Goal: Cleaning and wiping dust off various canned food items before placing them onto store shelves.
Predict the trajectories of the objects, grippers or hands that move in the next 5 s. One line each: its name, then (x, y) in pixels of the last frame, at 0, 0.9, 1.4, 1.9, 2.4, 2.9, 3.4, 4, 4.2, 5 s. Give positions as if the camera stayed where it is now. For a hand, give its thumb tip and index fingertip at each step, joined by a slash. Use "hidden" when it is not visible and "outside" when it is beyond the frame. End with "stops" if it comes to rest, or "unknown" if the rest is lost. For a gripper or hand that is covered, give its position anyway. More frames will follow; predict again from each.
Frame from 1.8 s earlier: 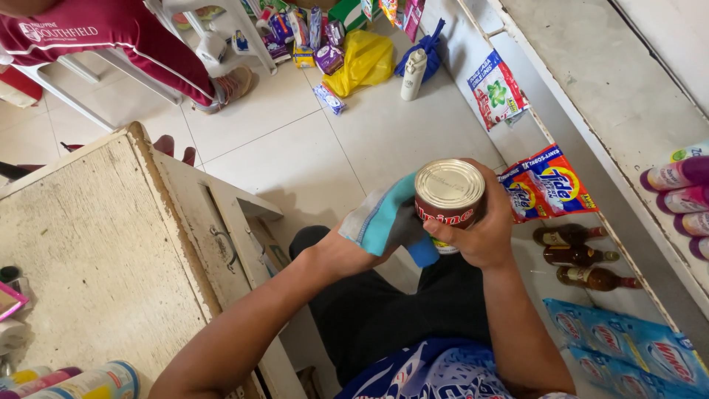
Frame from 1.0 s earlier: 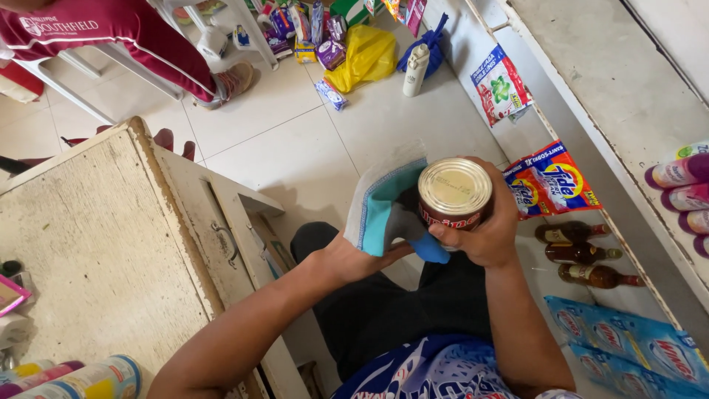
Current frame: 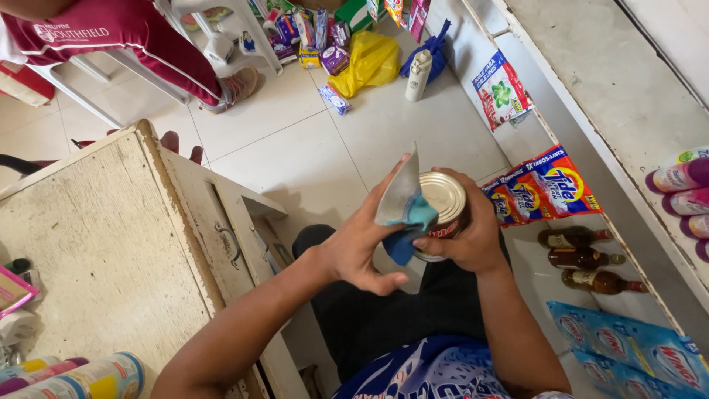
dark red food can: (440, 212) (448, 203) (426, 203) (443, 203) (442, 216) (441, 216) (441, 214) (437, 221) (435, 221) (437, 215)
blue and grey striped cloth: (405, 208) (401, 198) (390, 195) (408, 203) (414, 213) stops
left hand: (408, 281)/(423, 217) (422, 220)/(396, 171) (397, 198)/(402, 161) (408, 274)/(420, 191) (423, 240)/(426, 191) (424, 237)/(420, 183) (424, 234)/(420, 182) (413, 233)/(426, 197) (410, 232)/(424, 196) (416, 233)/(421, 186)
right hand: (409, 247)/(435, 173) (404, 232)/(450, 162) (393, 228)/(431, 164) (400, 221)/(434, 166) (398, 231)/(421, 186) (399, 231)/(419, 191) (399, 227)/(418, 190) (390, 236)/(415, 191) (388, 236)/(413, 192) (401, 226)/(423, 191)

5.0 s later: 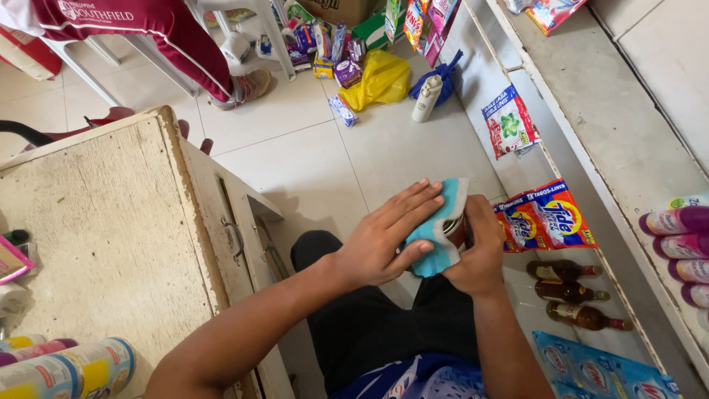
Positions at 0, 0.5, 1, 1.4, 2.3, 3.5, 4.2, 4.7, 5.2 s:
left hand: (435, 244)/(444, 199) (443, 251)/(441, 196) (440, 249)/(434, 185) (429, 243)/(426, 178) (430, 247)/(446, 207) (423, 265)/(447, 224) (433, 251)/(444, 209) (440, 256)/(445, 210) (434, 256)/(445, 211)
right hand: (416, 236)/(441, 204) (415, 239)/(442, 201) (412, 245)/(444, 192) (408, 242)/(442, 194) (410, 251)/(451, 190) (401, 262)/(434, 201) (405, 258)/(439, 196) (408, 256)/(436, 209) (403, 256)/(433, 217)

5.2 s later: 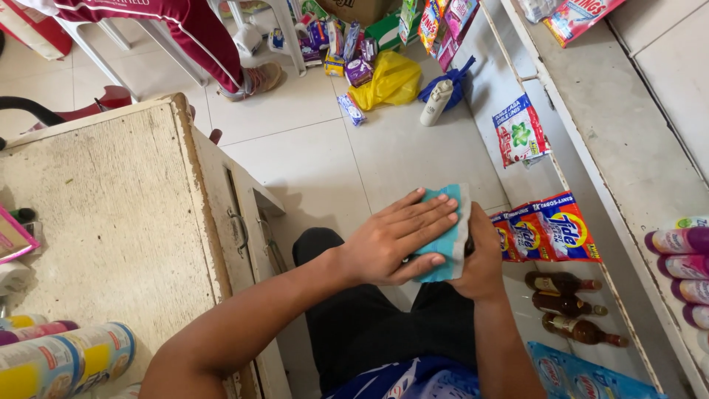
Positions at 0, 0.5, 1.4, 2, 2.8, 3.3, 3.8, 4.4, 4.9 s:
left hand: (444, 258)/(458, 214) (440, 260)/(458, 226) (442, 253)/(455, 211) (442, 252)/(455, 212) (442, 254)/(457, 216) (435, 257)/(455, 224) (436, 260)/(457, 226) (434, 258)/(457, 225) (434, 241)/(454, 212)
right hand: (412, 258)/(443, 220) (406, 255)/(438, 217) (413, 253)/(445, 222) (416, 249)/(444, 221) (414, 252)/(443, 220) (413, 261)/(445, 212) (416, 258)/(448, 207) (412, 256)/(445, 211) (414, 252)/(449, 214)

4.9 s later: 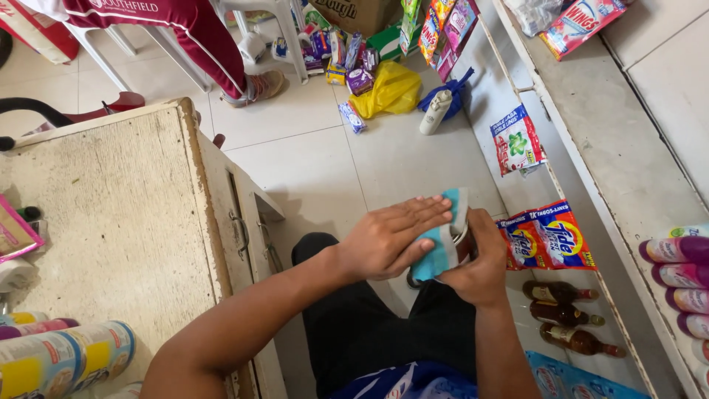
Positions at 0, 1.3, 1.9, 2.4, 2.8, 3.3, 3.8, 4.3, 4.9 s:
blue and grey striped cloth: (439, 236) (441, 233) (441, 235) (449, 241) (445, 241) (451, 244) (442, 235) (436, 226) (441, 217)
left hand: (433, 244)/(452, 216) (429, 233)/(451, 205) (430, 240)/(452, 213) (431, 251)/(455, 223) (431, 250)/(453, 222) (432, 256)/(457, 228) (430, 240)/(450, 213) (425, 228)/(443, 202) (428, 228)/(445, 200)

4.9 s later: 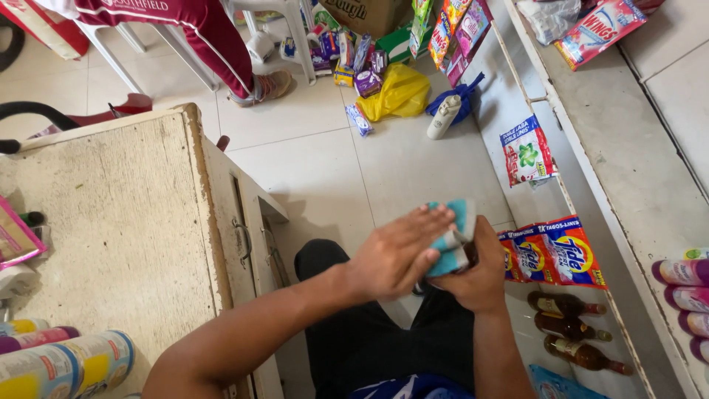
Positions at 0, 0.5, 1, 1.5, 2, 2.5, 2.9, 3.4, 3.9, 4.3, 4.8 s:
dark red food can: (465, 253) (465, 248) (458, 222) (477, 261) (484, 270) (476, 274) (479, 280) (484, 280) (486, 286) (483, 287) (480, 286)
blue and grey striped cloth: (449, 238) (453, 241) (458, 240) (463, 254) (468, 263) (479, 275) (475, 276) (485, 282) stops
left hand: (435, 249)/(453, 221) (431, 256)/(458, 228) (435, 281)/(464, 232) (448, 280)/(476, 237) (459, 278)/(478, 241) (466, 295)/(486, 257) (463, 292)/(481, 255) (469, 300)/(489, 262) (467, 293)/(486, 256) (465, 289)/(481, 253) (466, 297)/(483, 260)
right hand: (408, 269)/(445, 227) (416, 264)/(454, 207) (421, 260)/(456, 205) (426, 275)/(468, 223) (436, 284)/(477, 229) (440, 294)/(483, 235) (438, 295)/(480, 235) (443, 295)/(487, 236) (446, 302)/(486, 244) (444, 300)/(481, 245) (441, 300)/(484, 240)

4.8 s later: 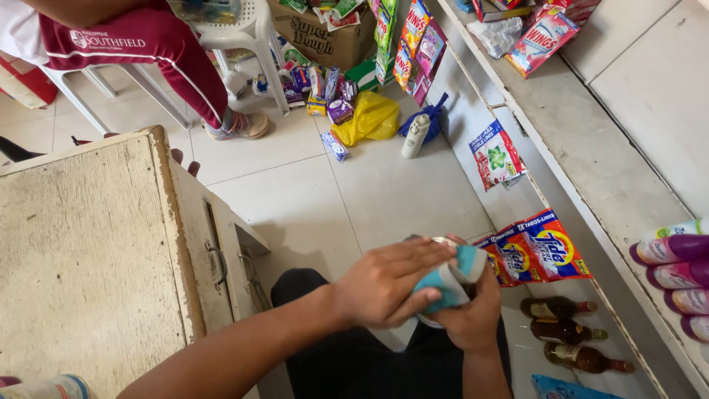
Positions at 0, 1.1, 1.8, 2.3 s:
dark red food can: (454, 288) (472, 264) (464, 275) (439, 274)
blue and grey striped cloth: (449, 277) (435, 253) (430, 273) (408, 269)
left hand: (436, 294)/(449, 258) (428, 248)/(432, 289) (456, 313)/(443, 259) (431, 269)/(432, 248)
right hand: (419, 307)/(453, 243) (448, 276)/(486, 242) (464, 293)/(477, 251) (457, 277)/(443, 249)

